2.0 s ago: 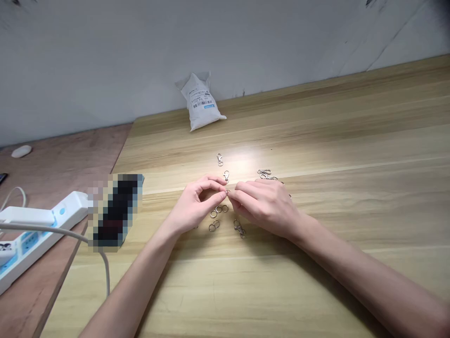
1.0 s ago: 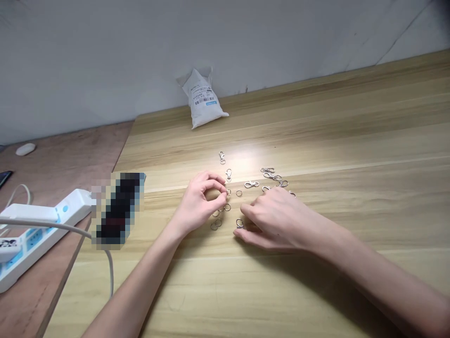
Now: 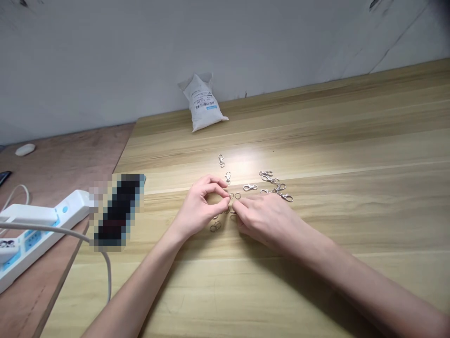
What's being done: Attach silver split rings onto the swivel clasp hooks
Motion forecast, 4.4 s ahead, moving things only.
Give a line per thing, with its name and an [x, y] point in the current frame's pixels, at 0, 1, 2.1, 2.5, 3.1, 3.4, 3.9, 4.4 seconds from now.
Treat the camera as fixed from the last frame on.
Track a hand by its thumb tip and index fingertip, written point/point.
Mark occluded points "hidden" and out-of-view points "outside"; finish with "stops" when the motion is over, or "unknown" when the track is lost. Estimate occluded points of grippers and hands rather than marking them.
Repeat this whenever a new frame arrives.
silver swivel clasp: hidden [232, 191] [234, 196] [231, 207] [230, 188] stops
silver split ring: [231, 196] [228, 190] [230, 196] [227, 191] [222, 183] [222, 183] [224, 183] [226, 185]
left hand: [229, 199]/[229, 203] [228, 192]/[227, 196] [231, 201]/[232, 203] [233, 210]/[232, 215] [221, 186]/[222, 187] [223, 185]/[223, 187] [225, 186]/[225, 190] [224, 187]/[226, 190]
right hand: [247, 210]/[245, 218] [234, 194]/[237, 198] [234, 199]/[235, 200] [235, 208]/[237, 211] [239, 190]/[238, 195] stops

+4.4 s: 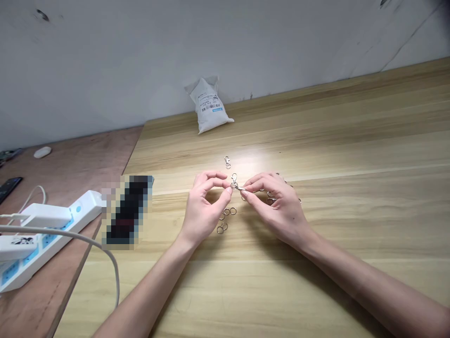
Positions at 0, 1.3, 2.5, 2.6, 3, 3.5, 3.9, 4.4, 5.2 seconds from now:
left hand: [231, 188]/[233, 191] [232, 185]/[232, 187] [230, 185]/[231, 188] [231, 185]/[233, 189] [232, 187]/[231, 192] [232, 188]/[229, 193] [232, 190]/[231, 195] [231, 191]/[233, 195] [238, 195]/[239, 199]
right hand: [246, 192]/[246, 198] [249, 193]/[248, 200] [249, 192]/[247, 198] [248, 191]/[249, 199] [248, 192]/[250, 199] [245, 197]/[248, 204] [248, 196]/[249, 207] [247, 195]/[244, 200] [246, 192]/[249, 194]

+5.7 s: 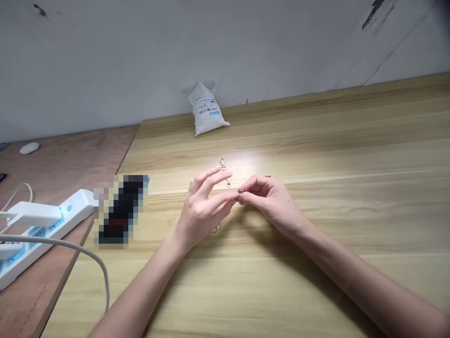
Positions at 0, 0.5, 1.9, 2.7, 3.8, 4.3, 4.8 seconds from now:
left hand: [230, 198]/[238, 196] [232, 203]/[237, 201] [224, 193]/[226, 196] [221, 190]/[225, 190] [226, 192]/[228, 195] [230, 196]/[236, 195] [232, 196]/[236, 196]
right hand: [237, 195]/[241, 194] [238, 200]/[238, 200] [246, 192]/[243, 192] [245, 191]/[243, 192] [245, 193]/[242, 194] [239, 201]/[232, 201] [240, 194]/[238, 194]

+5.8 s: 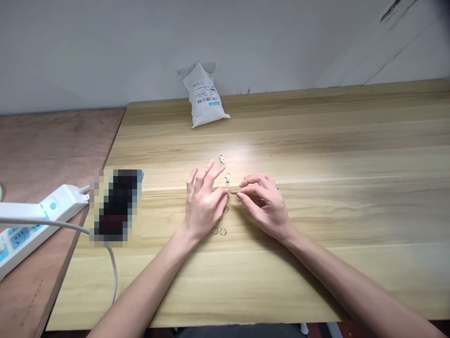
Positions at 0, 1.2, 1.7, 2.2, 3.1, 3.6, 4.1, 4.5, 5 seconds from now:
silver swivel clasp: [234, 193] [240, 191] [234, 200] [239, 195] [236, 194] [234, 191] [236, 181] [244, 180] [255, 175]
silver split ring: [229, 192] [230, 190] [232, 193] [233, 195] [231, 194] [229, 192] [231, 184] [242, 180] [252, 174]
left hand: [227, 192]/[228, 196] [224, 191]/[226, 192] [228, 194]/[229, 198] [230, 195]/[231, 195] [226, 193]/[229, 193] [226, 194]/[228, 196] [227, 187]/[228, 188] [233, 199]/[239, 193] [237, 201]/[239, 196]
right hand: [241, 195]/[239, 198] [246, 190]/[244, 193] [238, 198]/[236, 202] [244, 194]/[242, 196] [243, 194]/[241, 197] [243, 193]/[241, 197] [265, 169]/[260, 168] [251, 184]/[243, 182] [258, 180]/[253, 177]

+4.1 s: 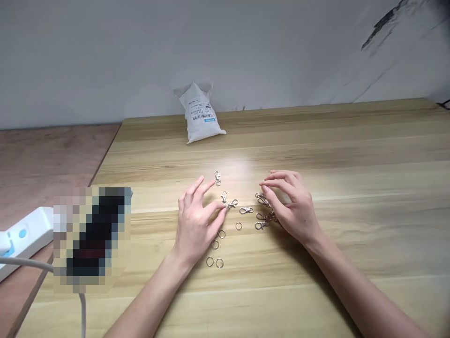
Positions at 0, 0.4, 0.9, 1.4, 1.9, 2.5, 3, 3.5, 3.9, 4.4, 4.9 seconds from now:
silver swivel clasp: [233, 204] [243, 205] [254, 199] [255, 195] [256, 191] stops
silver split ring: [227, 207] [240, 203] [250, 197] [252, 191] [255, 186] stops
silver swivel clasp: [246, 210] [246, 210] [246, 210] [244, 208] [256, 200] [272, 189] [250, 202] [230, 216] [223, 214] [231, 213] [230, 218]
silver split ring: [238, 226] [238, 226] [238, 226] [238, 226] [234, 220] [232, 222] [232, 216] [225, 211] [219, 206] hidden hidden
left hand: [223, 209]/[224, 210] [230, 223]/[237, 216] [235, 225]/[238, 219] [223, 219]/[228, 213] [227, 220]/[234, 218] [225, 221]/[229, 224] [225, 221]/[231, 223] [223, 220]/[228, 226] [215, 210]/[218, 215] [220, 214]/[227, 214] [218, 212]/[227, 209]
right hand: [265, 189]/[259, 188] [250, 205]/[242, 202] [258, 200]/[252, 196] [252, 206]/[249, 210] [268, 189]/[266, 191] [269, 190]/[269, 192] [258, 203]/[252, 207] [236, 213]/[231, 212] [234, 212]/[227, 210] [241, 211]/[235, 216] [239, 221]/[237, 227]

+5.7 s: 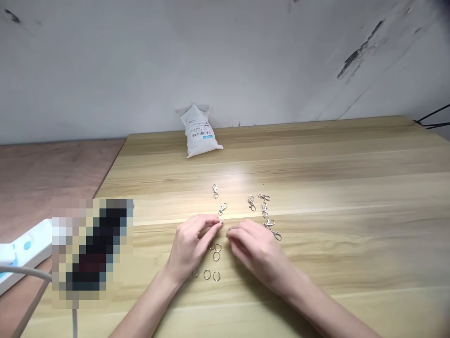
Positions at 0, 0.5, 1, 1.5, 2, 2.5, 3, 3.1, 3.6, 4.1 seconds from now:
silver swivel clasp: [228, 230] [228, 230] [232, 227] [230, 230] [228, 233] [226, 237] [252, 201] stops
silver split ring: hidden [224, 229] [229, 229] [227, 231] [225, 233] [223, 236] [243, 208] [247, 204] [244, 199] [244, 199]
left hand: [218, 227]/[221, 225] [221, 230]/[224, 229] [226, 233]/[226, 233] [230, 236]/[230, 236] [228, 236]/[227, 231] [219, 235]/[219, 240] [221, 218]/[221, 208] [223, 216]/[222, 208] [218, 213]/[221, 213] [217, 226]/[219, 224]
right hand: [236, 237]/[229, 242] [235, 233]/[229, 234] [240, 224]/[237, 224] [233, 236]/[226, 234] [234, 237]/[225, 233] [232, 239]/[228, 246] [254, 206]/[253, 206] [255, 206]/[253, 201] [226, 245]/[221, 241] [228, 229]/[227, 231]

